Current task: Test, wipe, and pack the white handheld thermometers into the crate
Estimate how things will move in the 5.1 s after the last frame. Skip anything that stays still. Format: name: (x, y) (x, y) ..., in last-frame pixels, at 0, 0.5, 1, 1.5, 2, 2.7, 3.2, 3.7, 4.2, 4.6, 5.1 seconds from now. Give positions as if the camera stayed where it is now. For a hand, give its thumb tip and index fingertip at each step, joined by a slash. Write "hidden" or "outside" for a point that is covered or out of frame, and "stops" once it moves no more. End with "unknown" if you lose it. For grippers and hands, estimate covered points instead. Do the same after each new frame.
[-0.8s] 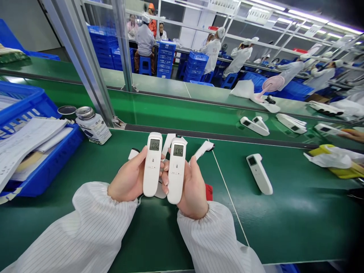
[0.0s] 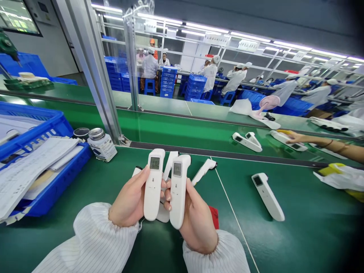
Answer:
white handheld thermometer: (154, 184) (155, 189) (153, 188) (150, 190) (149, 191) (154, 190) (154, 184) (153, 184) (150, 187) (147, 190) (151, 188)
white handheld thermometer: (178, 192) (175, 190) (172, 190) (173, 191) (172, 191) (172, 192) (186, 189) (180, 187) (175, 188) stops
left hand: (152, 166)/(167, 180) (157, 168)/(166, 177) (149, 163)/(163, 179) (141, 161)/(160, 176) (149, 165)/(161, 182) (154, 168)/(165, 177) (150, 166)/(168, 171) (152, 167)/(170, 166) (150, 165)/(164, 172) (149, 167)/(164, 166) (152, 168)/(162, 173)
right hand: (187, 176)/(170, 182) (180, 181)/(173, 168) (178, 180)/(165, 173) (179, 179)/(166, 180) (178, 180)/(165, 180) (177, 180)/(165, 181) (188, 178)/(182, 171) (196, 174)/(175, 170) (179, 185)/(185, 163) (173, 192)/(187, 164) (177, 180)/(175, 167)

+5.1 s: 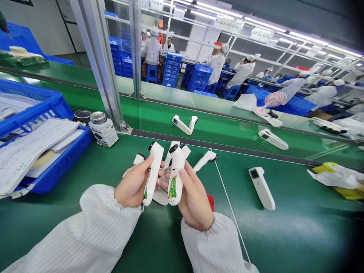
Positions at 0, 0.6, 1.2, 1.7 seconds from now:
white handheld thermometer: (153, 173) (153, 171) (152, 172) (148, 161)
white handheld thermometer: (176, 175) (180, 175) (181, 184) (186, 198)
left hand: (155, 155)/(165, 159) (162, 157)/(162, 152) (164, 160)/(160, 153) (138, 152)/(135, 142)
right hand: (180, 166)/(178, 155) (186, 165)/(178, 157) (190, 165)/(175, 164) (196, 194)/(197, 184)

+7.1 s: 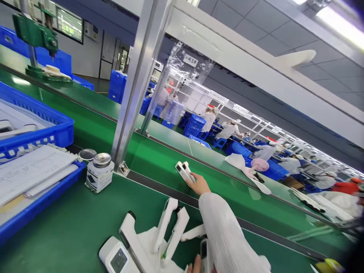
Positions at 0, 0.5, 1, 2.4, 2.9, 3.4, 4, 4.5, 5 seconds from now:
white handheld thermometer: (184, 174) (175, 169) hidden (179, 263) (177, 263) (158, 271) (161, 270) (161, 268) (159, 267)
white handheld thermometer: (189, 172) (180, 168) hidden outside outside outside outside stops
right hand: (187, 178)/(189, 174) (173, 165)/(175, 169) unknown

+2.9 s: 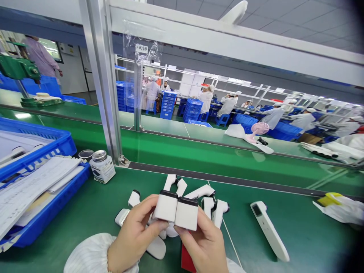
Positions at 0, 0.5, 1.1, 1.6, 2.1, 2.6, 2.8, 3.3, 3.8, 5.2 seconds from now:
white handheld thermometer: (166, 207) (155, 217) (157, 216) (156, 215) (156, 215) (156, 215) (156, 215) (152, 211) (157, 221) (129, 230)
white handheld thermometer: (187, 214) (180, 223) (178, 220) (178, 221) (178, 220) (177, 218) (177, 217) (177, 219) (180, 218) (145, 222)
left hand: (167, 216)/(170, 198) (158, 193)/(166, 203) (159, 193)/(171, 205) (166, 206)/(170, 203) (155, 193)/(171, 202) (154, 192)/(170, 201) (155, 192)/(171, 201) (152, 189)/(166, 199) (173, 213)/(170, 203) (146, 215)/(145, 205)
right hand: (175, 221)/(173, 204) (190, 200)/(171, 204) (186, 200)/(168, 200) (183, 203)/(169, 202) (191, 200)/(172, 202) (187, 200)/(171, 199) (186, 201)/(171, 201) (186, 198)/(171, 201) (189, 198)/(173, 198) (138, 260)/(153, 211)

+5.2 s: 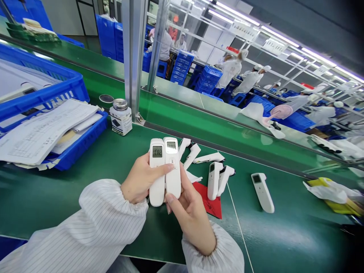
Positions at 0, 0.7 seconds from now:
white handheld thermometer: (157, 172) (118, 162)
white handheld thermometer: (172, 168) (134, 154)
white wiping cloth: (192, 178) (184, 165)
left hand: (175, 163)/(169, 157) (135, 145)/(133, 143)
right hand: (169, 193)/(178, 162) (192, 161)/(191, 167)

